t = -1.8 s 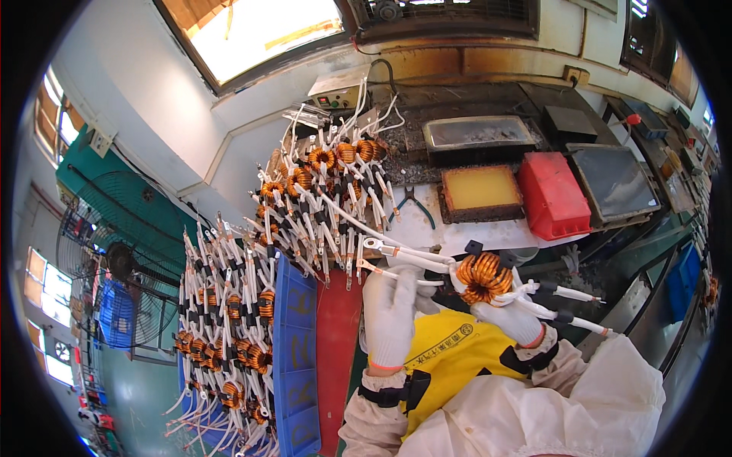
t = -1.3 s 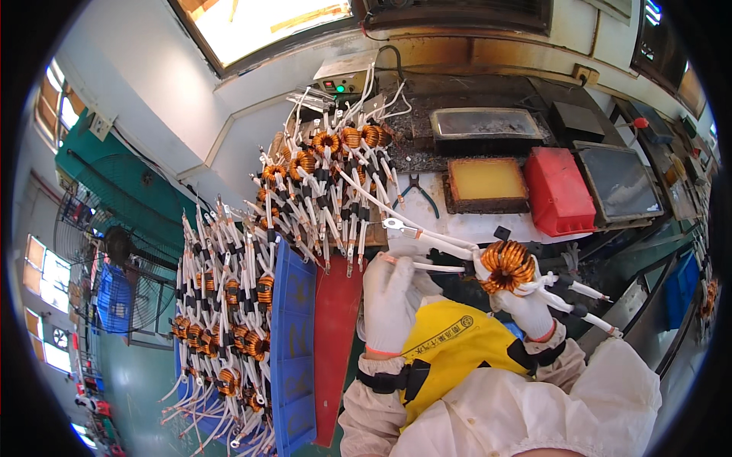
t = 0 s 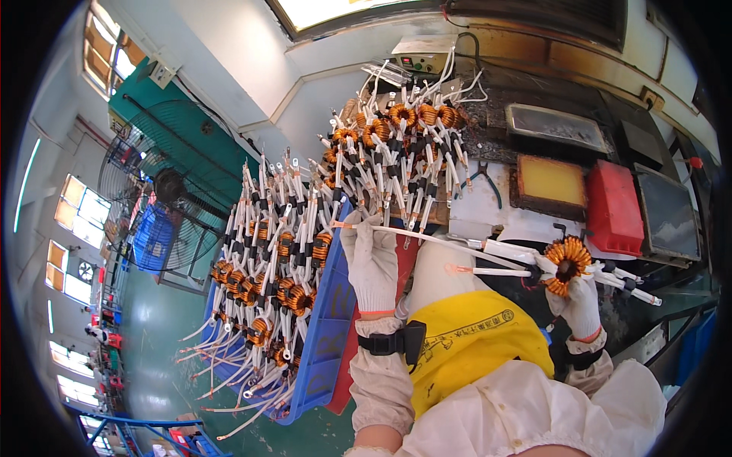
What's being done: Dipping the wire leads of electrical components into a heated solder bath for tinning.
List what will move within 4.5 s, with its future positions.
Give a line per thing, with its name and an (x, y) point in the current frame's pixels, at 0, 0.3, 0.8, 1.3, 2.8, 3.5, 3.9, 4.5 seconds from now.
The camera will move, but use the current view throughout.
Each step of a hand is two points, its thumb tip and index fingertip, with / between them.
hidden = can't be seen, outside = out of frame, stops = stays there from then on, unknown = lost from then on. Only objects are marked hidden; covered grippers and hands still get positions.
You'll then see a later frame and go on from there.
copper toroidal coil with white leads: (566, 265) (567, 258) (576, 250) (578, 236) (568, 246) (568, 241) (572, 238) (603, 217)
left hand: (360, 226)/(357, 210) (395, 224)/(406, 216) (436, 224)/(460, 229) (525, 262)/(535, 276) (469, 230)/(473, 218) (519, 278)/(527, 285) (504, 261)/(519, 280) (387, 240)/(389, 240)
right hand: (572, 277)/(559, 256) (570, 276)/(559, 255) (555, 279)/(563, 256) (568, 253)/(563, 252) (569, 260)/(565, 264) (561, 260)/(561, 268) (569, 254)/(566, 262) (605, 225)/(604, 221)

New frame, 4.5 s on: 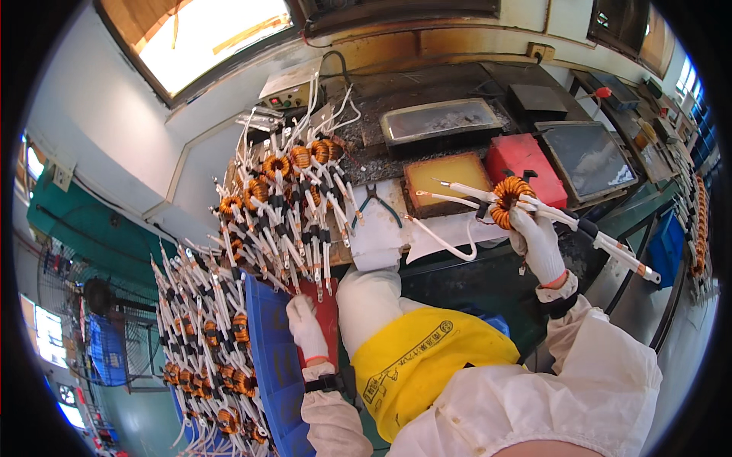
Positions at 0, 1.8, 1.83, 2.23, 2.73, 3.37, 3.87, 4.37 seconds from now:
copper toroidal coil with white leads: (512, 202) (523, 149) (524, 147) (522, 134) (515, 130) (510, 128) (514, 126) (514, 121)
left hand: (301, 298)/(304, 296) (321, 324)/(309, 316) (321, 324)/(309, 316) (323, 326)/(312, 319) (323, 326)/(310, 318) (323, 325)/(311, 318) (328, 324)/(314, 315) (331, 319)/(316, 312)
right hand: (517, 210)/(515, 205) (530, 142)/(524, 147) (532, 137)/(525, 142) (535, 124)/(525, 132) (529, 117)/(520, 131) (521, 115)/(517, 124) (522, 113)/(516, 123) (523, 108)/(519, 117)

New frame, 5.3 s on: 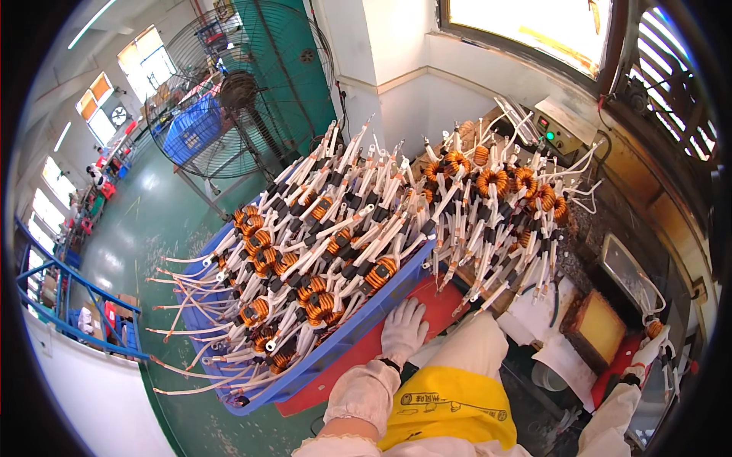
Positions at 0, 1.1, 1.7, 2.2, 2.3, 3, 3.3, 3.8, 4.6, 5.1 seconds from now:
right hand: (667, 326)/(658, 328) (663, 326)/(653, 326) (663, 327)/(654, 328) (659, 325)/(652, 326) (659, 322)/(651, 325) (659, 323)/(648, 329) (658, 324)/(650, 328) stops

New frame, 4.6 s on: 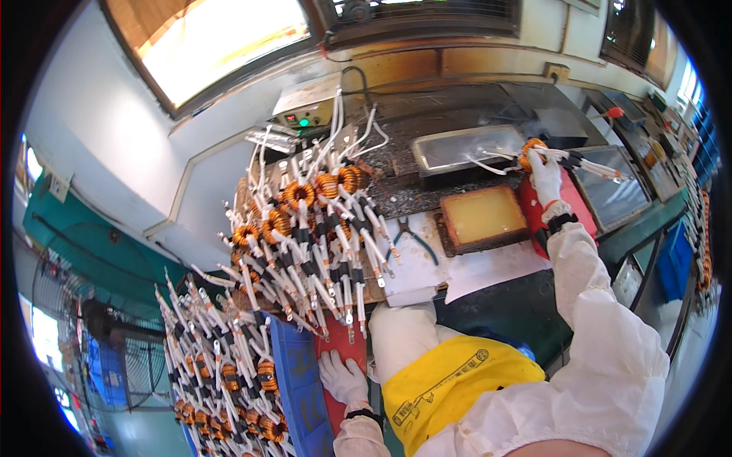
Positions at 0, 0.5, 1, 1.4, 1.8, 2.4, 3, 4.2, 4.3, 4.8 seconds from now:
right hand: (531, 151)/(533, 155) (535, 149)/(537, 152) (535, 148)/(539, 153) (534, 150)/(536, 153) (535, 150)/(536, 154) (534, 151)/(535, 155) (533, 150)/(535, 154) (534, 150)/(536, 153) (533, 150)/(535, 153) (542, 146)/(549, 149)

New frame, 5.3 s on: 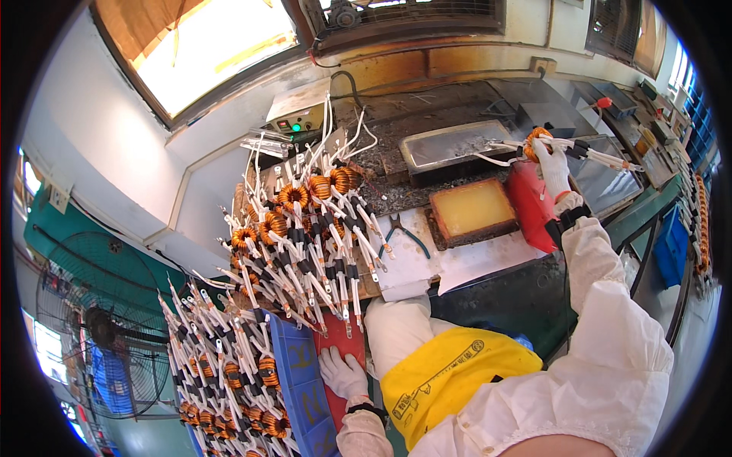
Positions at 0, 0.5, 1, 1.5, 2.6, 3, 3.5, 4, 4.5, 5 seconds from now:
copper toroidal coil with white leads: (538, 145) (543, 147) (556, 174) (562, 203) (470, 242) (485, 250) (512, 253) (389, 192) (291, 204) (298, 206)
right hand: (534, 141)/(538, 146) (541, 144)/(543, 146) (575, 160)/(556, 160) (588, 200)/(568, 187) (544, 264)/(536, 255) (597, 213)/(583, 212) (580, 131)/(571, 129) (565, 163)/(558, 157) (552, 181)/(547, 178) (553, 185)/(549, 183)

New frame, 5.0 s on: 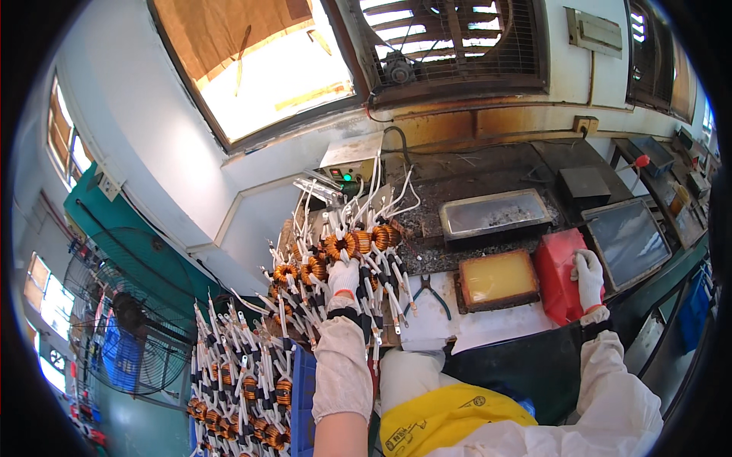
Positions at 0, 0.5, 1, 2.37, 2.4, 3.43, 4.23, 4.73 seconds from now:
copper toroidal coil with white leads: (341, 246) (342, 245) (341, 239) (346, 228) stops
left hand: (353, 258)/(343, 268) (356, 260)/(340, 268) (345, 255)/(335, 258) (302, 354)/(297, 346) (293, 361)/(288, 354) outside/(223, 452) (214, 446)/(208, 446) (325, 441)/(311, 445)
right hand: (579, 255)/(576, 252) (580, 253)/(576, 250) (579, 253)/(575, 250) (583, 245)/(580, 241) (584, 245)/(580, 241) (584, 228)/(580, 225) unknown

